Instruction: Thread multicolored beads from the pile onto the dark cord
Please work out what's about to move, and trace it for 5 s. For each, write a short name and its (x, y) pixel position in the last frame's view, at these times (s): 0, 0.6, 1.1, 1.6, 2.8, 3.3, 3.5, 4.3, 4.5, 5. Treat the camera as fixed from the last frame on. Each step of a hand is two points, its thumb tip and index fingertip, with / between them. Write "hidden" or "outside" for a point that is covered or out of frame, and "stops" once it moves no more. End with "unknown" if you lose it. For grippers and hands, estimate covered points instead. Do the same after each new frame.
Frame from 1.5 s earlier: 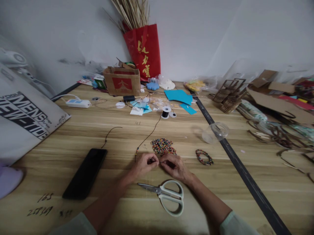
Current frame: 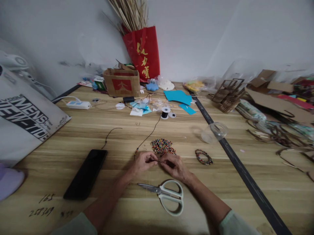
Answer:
left hand: (157, 164)/(156, 162) (158, 165)/(157, 165) (158, 162)/(160, 159) (160, 163)/(157, 163) (159, 161)/(156, 161) (158, 157)/(154, 159) (158, 157)/(154, 159) (158, 160)/(155, 161) stops
right hand: (161, 164)/(161, 165) (160, 164)/(161, 165) (162, 164)/(158, 164) (161, 163)/(158, 163) (162, 160)/(159, 159) (163, 159)/(161, 160) (164, 159)/(161, 158) (163, 159)/(162, 160) (161, 161)/(161, 162) (161, 163)/(161, 162)

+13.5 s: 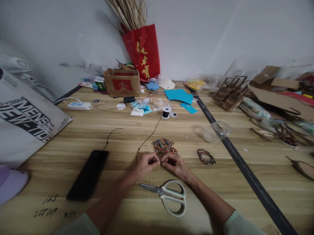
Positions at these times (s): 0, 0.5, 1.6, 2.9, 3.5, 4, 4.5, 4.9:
right hand: (161, 164)/(162, 164) (161, 164)/(163, 165) (161, 164)/(163, 165) (162, 164)/(162, 167) (164, 161)/(164, 164) (164, 161)/(164, 164) (163, 163)/(163, 166) (167, 159)/(167, 159)

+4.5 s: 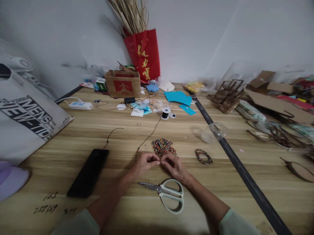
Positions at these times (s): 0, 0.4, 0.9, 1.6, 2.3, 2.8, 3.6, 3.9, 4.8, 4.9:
right hand: (162, 162)/(162, 165) (166, 157)/(166, 158) (168, 157)/(168, 159) (167, 160)/(165, 160) (166, 160)/(165, 161) (162, 164)/(163, 164) stops

